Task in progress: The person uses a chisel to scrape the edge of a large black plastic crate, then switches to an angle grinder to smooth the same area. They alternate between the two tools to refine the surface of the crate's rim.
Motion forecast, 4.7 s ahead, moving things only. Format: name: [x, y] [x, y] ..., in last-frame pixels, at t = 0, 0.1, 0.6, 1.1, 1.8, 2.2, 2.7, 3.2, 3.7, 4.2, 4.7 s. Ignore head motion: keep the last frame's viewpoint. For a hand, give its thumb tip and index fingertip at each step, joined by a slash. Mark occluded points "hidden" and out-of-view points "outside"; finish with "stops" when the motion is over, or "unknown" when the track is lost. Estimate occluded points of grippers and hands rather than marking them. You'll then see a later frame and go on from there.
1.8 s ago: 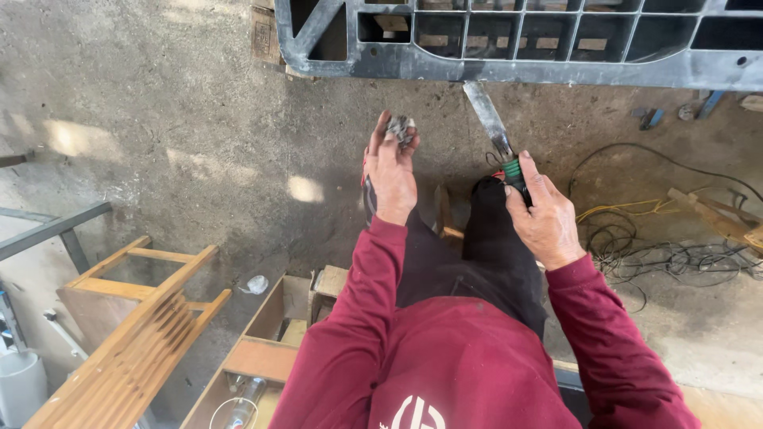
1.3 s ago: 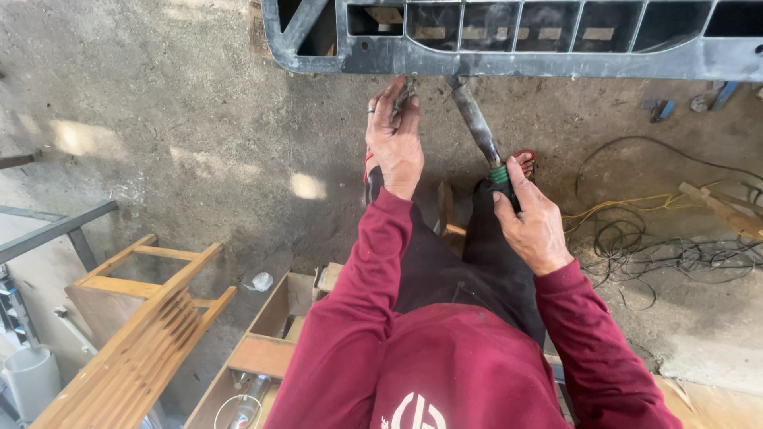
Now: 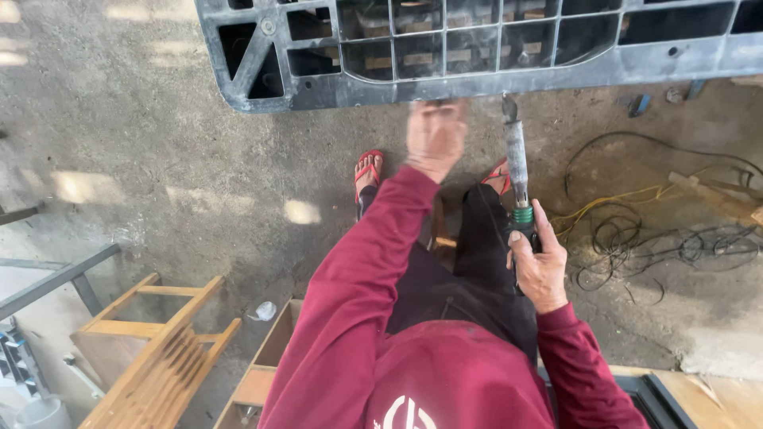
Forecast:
green-handled chisel-tip heating tool: [521, 197] [527, 201] [556, 205] [567, 209] [639, 225] outside outside outside outside outside outside
crumpled grey rag: [439, 105] hidden hidden hidden [539, 216] [708, 221] outside outside outside hidden hidden
left hand: [461, 116]/[460, 107] [486, 114]/[489, 100] [491, 90]/[498, 66] [480, 117]/[495, 104] [546, 189]/[548, 186] [715, 234]/[714, 199] outside outside outside outside outside
right hand: [513, 236]/[532, 201] [517, 236]/[537, 203] [542, 241]/[561, 211] [552, 247]/[573, 217] [598, 265]/[621, 233] outside outside outside outside outside outside

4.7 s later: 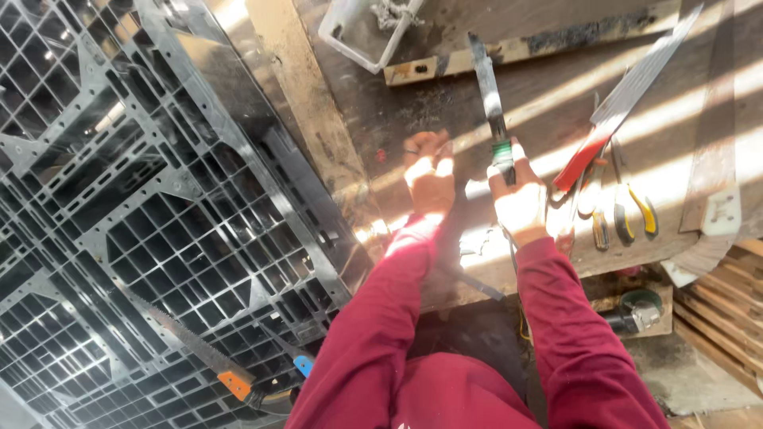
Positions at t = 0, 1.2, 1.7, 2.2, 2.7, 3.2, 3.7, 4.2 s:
green-handled chisel-tip heating tool: [498, 131] [499, 189] [499, 189] [499, 189] [499, 189] [499, 189] [499, 189] hidden
orange and black angle grinder: [627, 316] [627, 316] [627, 316] [627, 316] [627, 316] [585, 319] [594, 345] [495, 407]
left hand: [449, 141]/[446, 130] [534, 329]/[536, 278] outside/[539, 360] [506, 364]/[503, 315] [496, 368]/[501, 349] [557, 403]/[578, 389] [552, 425]/[559, 408] outside
right hand: [493, 164]/[514, 130] [553, 358]/[555, 296] outside/[554, 353] [505, 410]/[497, 351] [486, 390]/[504, 370] [571, 376]/[601, 377] [612, 377]/[622, 382] outside

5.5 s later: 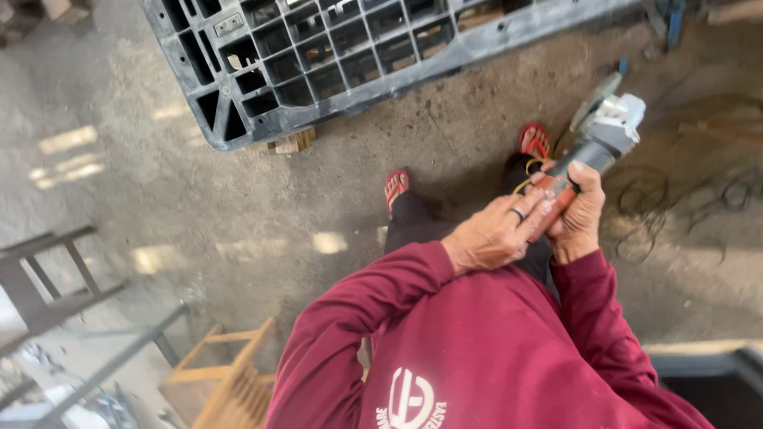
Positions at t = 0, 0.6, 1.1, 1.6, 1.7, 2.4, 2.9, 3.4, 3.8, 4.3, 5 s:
orange and black angle grinder: [584, 161] [504, 161] [471, 155] [471, 140] [469, 137] [458, 131] [454, 132] [474, 124] [461, 127] [470, 119] [475, 100]
left hand: [526, 236]/[549, 201] [473, 181]/[460, 157] [448, 148]/[433, 122] outside outside outside outside outside outside stops
right hand: [579, 166]/[552, 166] [474, 164]/[499, 141] [467, 146]/[459, 138] [495, 131]/[464, 117] [493, 130]/[463, 112] [482, 127]/[450, 107] [479, 130]/[447, 106] [499, 119]/[468, 96] [442, 132]/[475, 119] [457, 119]/[490, 110] [458, 109]/[488, 103]

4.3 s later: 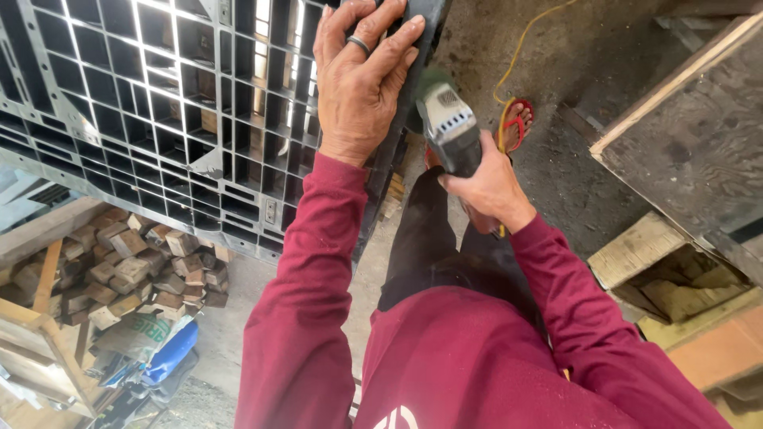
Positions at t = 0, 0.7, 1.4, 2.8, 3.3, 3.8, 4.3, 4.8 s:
orange and black angle grinder: [460, 148] [448, 135] [459, 119] [448, 186] [451, 154] [471, 130] [457, 138] [451, 167]
right hand: [444, 175]/[467, 132] [435, 172]/[459, 132] [441, 156]/[462, 114] [440, 207]/[453, 164] [444, 182]/[459, 136] [455, 161]/[479, 112] [447, 163]/[471, 115] [437, 190]/[457, 145]

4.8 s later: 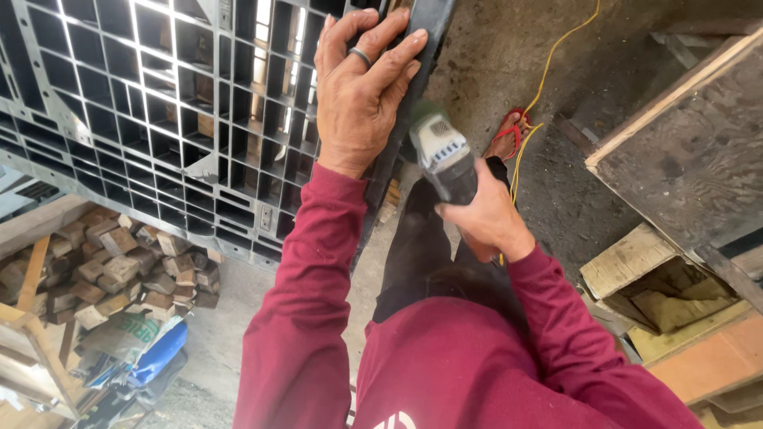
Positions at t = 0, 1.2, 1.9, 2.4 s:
orange and black angle grinder: [455, 179] [448, 153] [453, 173] [470, 171]
right hand: [441, 202]/[462, 157] [437, 191]/[459, 148] [438, 204]/[459, 164] [469, 181]/[449, 170]

